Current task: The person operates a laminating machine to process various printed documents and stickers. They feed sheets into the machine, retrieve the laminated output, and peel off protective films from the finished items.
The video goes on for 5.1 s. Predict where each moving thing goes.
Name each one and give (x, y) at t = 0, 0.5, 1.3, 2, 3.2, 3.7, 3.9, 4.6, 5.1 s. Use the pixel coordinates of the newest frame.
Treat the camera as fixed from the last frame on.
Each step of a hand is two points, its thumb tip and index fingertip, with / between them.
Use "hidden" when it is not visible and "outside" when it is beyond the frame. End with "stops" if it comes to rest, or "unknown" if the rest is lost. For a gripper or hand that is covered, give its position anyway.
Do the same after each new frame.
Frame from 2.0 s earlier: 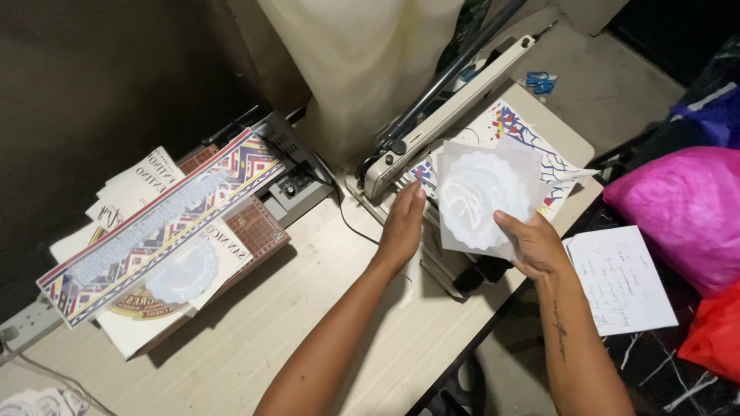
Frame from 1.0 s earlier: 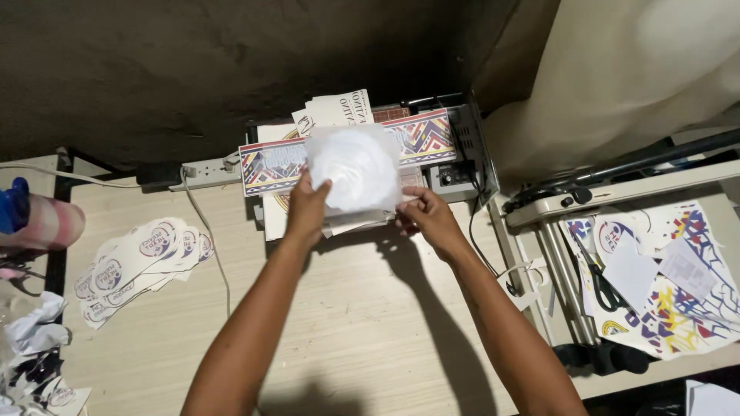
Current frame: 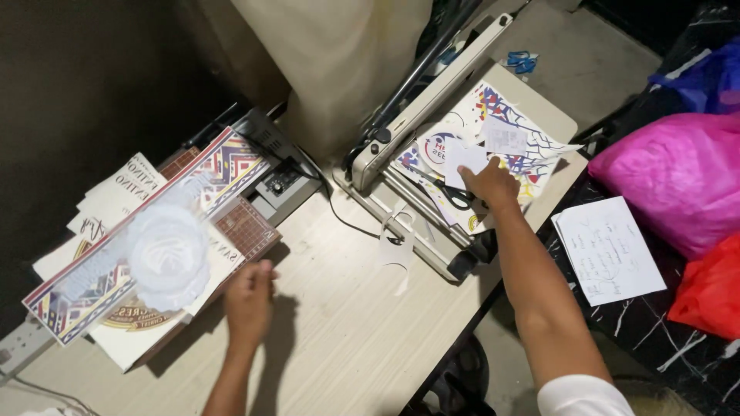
white square paper: (464, 161) (492, 149) (411, 205) (234, 185) (221, 185) stops
large round Service Heart prints: (436, 148) (436, 148) (436, 148) (436, 148) (442, 147) (490, 194) (387, 245) (326, 302) (240, 262)
left hand: (266, 264)/(275, 279) (315, 259)/(321, 271) (342, 260)/(347, 250) (231, 298)/(219, 289) (349, 252)/(350, 244) (355, 229)/(375, 229) (342, 232)/(364, 224) (315, 319)/(313, 304) (203, 287)/(193, 275)
right hand: (459, 171)/(494, 165) (505, 158)/(514, 148) (445, 208)/(441, 209) (263, 189)/(261, 174) (455, 156)/(457, 158) (490, 193)/(476, 174) (436, 252)/(418, 245) (342, 294)/(333, 288) (263, 262)/(261, 235)

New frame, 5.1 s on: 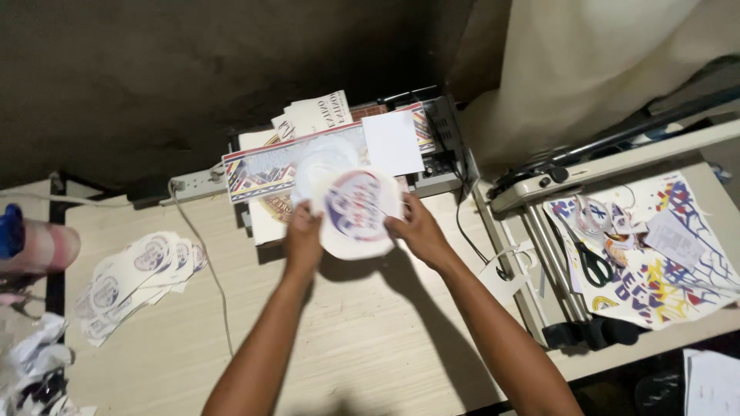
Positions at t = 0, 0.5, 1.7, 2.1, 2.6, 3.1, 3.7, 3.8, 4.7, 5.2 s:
large round Service Heart prints: (357, 210) (317, 171) (307, 166) stops
small grey translucent slip: (675, 240) (675, 240) (707, 251) (730, 335) (696, 345) (663, 354) stops
black-handled scissors: (591, 263) (591, 263) (591, 263) (591, 263) (591, 263) (574, 244) (493, 281) (450, 287) outside outside
left hand: (323, 214)/(319, 201) (301, 173)/(289, 154) (447, 262)/(451, 260) (447, 264)/(451, 264) (476, 274)/(481, 273) (465, 289)/(467, 287) (479, 299)/(471, 261) (467, 302)/(455, 266) outside outside
right hand: (387, 220)/(393, 197) (494, 241)/(489, 229) outside outside (698, 295)/(711, 292) (581, 262)/(585, 242) (498, 288)/(499, 271) (452, 304)/(456, 284) (271, 324)/(274, 298) (276, 318)/(281, 294)

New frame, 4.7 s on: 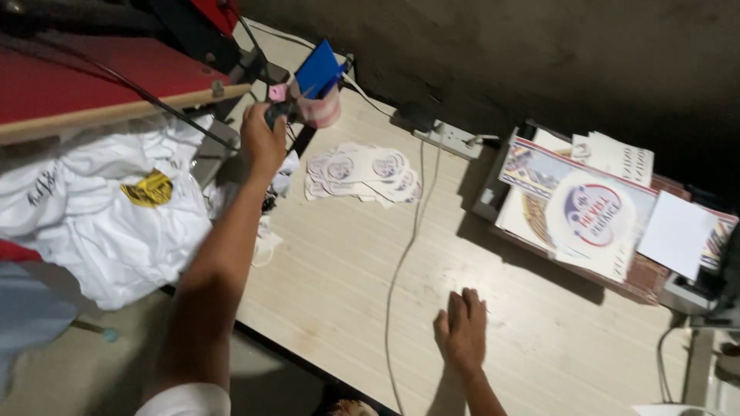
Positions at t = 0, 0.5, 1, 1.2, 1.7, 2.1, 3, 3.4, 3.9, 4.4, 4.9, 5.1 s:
black-handled scissors: (279, 112) (297, 77) hidden hidden hidden hidden hidden hidden hidden hidden hidden hidden
white paper scraps: outside outside outside outside outside outside (582, 383) (567, 390) (528, 372) (574, 396) (584, 393) (572, 391)
left hand: (283, 118)/(271, 109) (300, 85)/(293, 75) (308, 86)/(301, 71) (324, 90)/(321, 84) (495, 314)/(494, 309) (533, 358)/(531, 353) (590, 361)/(595, 373) (581, 374)/(568, 365) (524, 366)/(536, 366) (572, 360)/(576, 377) (585, 375)/(593, 374) (562, 363)/(566, 364)
right hand: (442, 313)/(455, 294) (446, 311)/(459, 295) (446, 312)/(457, 297) (448, 313)/(459, 295) (468, 332)/(477, 306) outside/(709, 404) outside (735, 406)/(732, 395) (722, 411)/(725, 405) (588, 401)/(592, 392) (595, 399)/(604, 370) (602, 396)/(607, 372)

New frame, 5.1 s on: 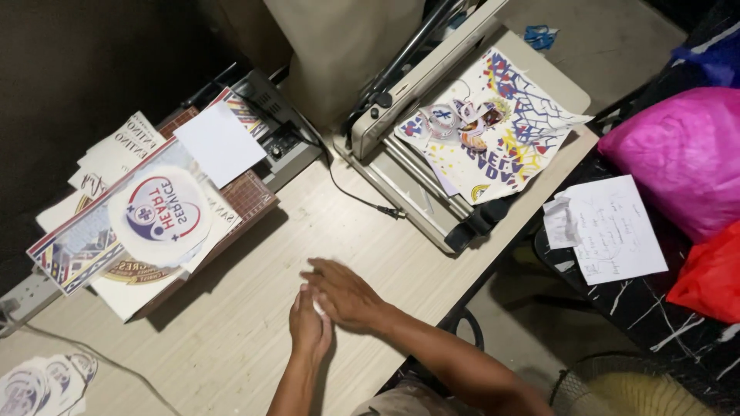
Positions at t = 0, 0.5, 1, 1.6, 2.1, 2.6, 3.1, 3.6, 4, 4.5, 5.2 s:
white paper scraps: (318, 306) (302, 302) (317, 305) (313, 300) (299, 314) stops
round blue Chi-Rho emblem stickers: (442, 118) (442, 118) (431, 121) (440, 106) (374, 239) (323, 286) (274, 320) (273, 319) (284, 323) (213, 254) (138, 204)
left hand: (307, 288)/(316, 278) (306, 287)/(306, 298) (323, 304)/(311, 286) (317, 302)/(308, 284) (339, 256)/(346, 233) (318, 280)/(321, 261) (274, 309)/(288, 282) (275, 317)/(279, 288) (275, 312)/(276, 295) (211, 259)/(208, 252) (130, 210)/(96, 198)
right hand: (318, 294)/(305, 275) (438, 148)/(441, 103) (439, 139)/(433, 115) (457, 114)/(456, 103) (395, 236)/(389, 219) (346, 274)/(334, 259) (311, 332)/(293, 304) (304, 316)/(316, 289) (308, 299)/(305, 283) (269, 268)/(270, 234) (416, 132)/(415, 111)

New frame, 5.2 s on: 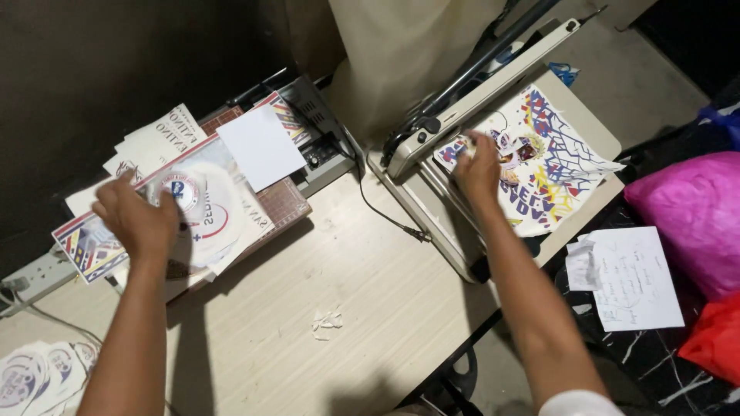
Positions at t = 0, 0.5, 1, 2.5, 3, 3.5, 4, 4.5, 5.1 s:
small round white logo stickers: (466, 148) (457, 156) (447, 164) outside outside outside outside hidden hidden
left hand: (168, 197)/(136, 181) (235, 282)/(224, 264) (297, 302)/(301, 287) outside outside outside (264, 392)/(266, 385) (313, 340)/(314, 334) (317, 324)/(319, 320)
right hand: (462, 154)/(464, 134) (457, 151)/(452, 142) (464, 173)/(457, 167) outside (249, 397)/(255, 389) (211, 405)/(218, 392) (302, 320)/(303, 309) (506, 161)/(503, 156) (492, 152)/(497, 138)

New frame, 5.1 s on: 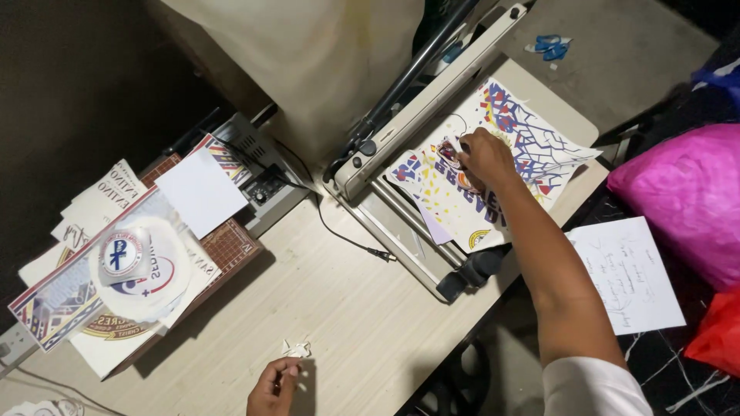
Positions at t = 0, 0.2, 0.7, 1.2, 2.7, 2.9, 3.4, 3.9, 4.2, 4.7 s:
small dark red sticker: (488, 150) (488, 150) (488, 150) (488, 150) (488, 150) (488, 150) (488, 152) (462, 158) stops
left hand: (292, 368)/(296, 363) (292, 361)/(296, 360) (297, 365)/(301, 358) (295, 368)/(298, 364) (286, 355)/(300, 363) (282, 365)/(286, 367) (294, 374)/(280, 356) (294, 369)/(287, 353) (295, 371)/(289, 353) (304, 358)/(299, 345)
right hand: (457, 159)/(462, 144) (457, 153)/(463, 145) (492, 116)/(492, 118) (476, 137)/(477, 133) (345, 319)/(337, 309) (438, 184)/(435, 170) (489, 151)/(496, 131) (454, 156)/(471, 144) (450, 158)/(467, 143) (455, 153)/(469, 145)

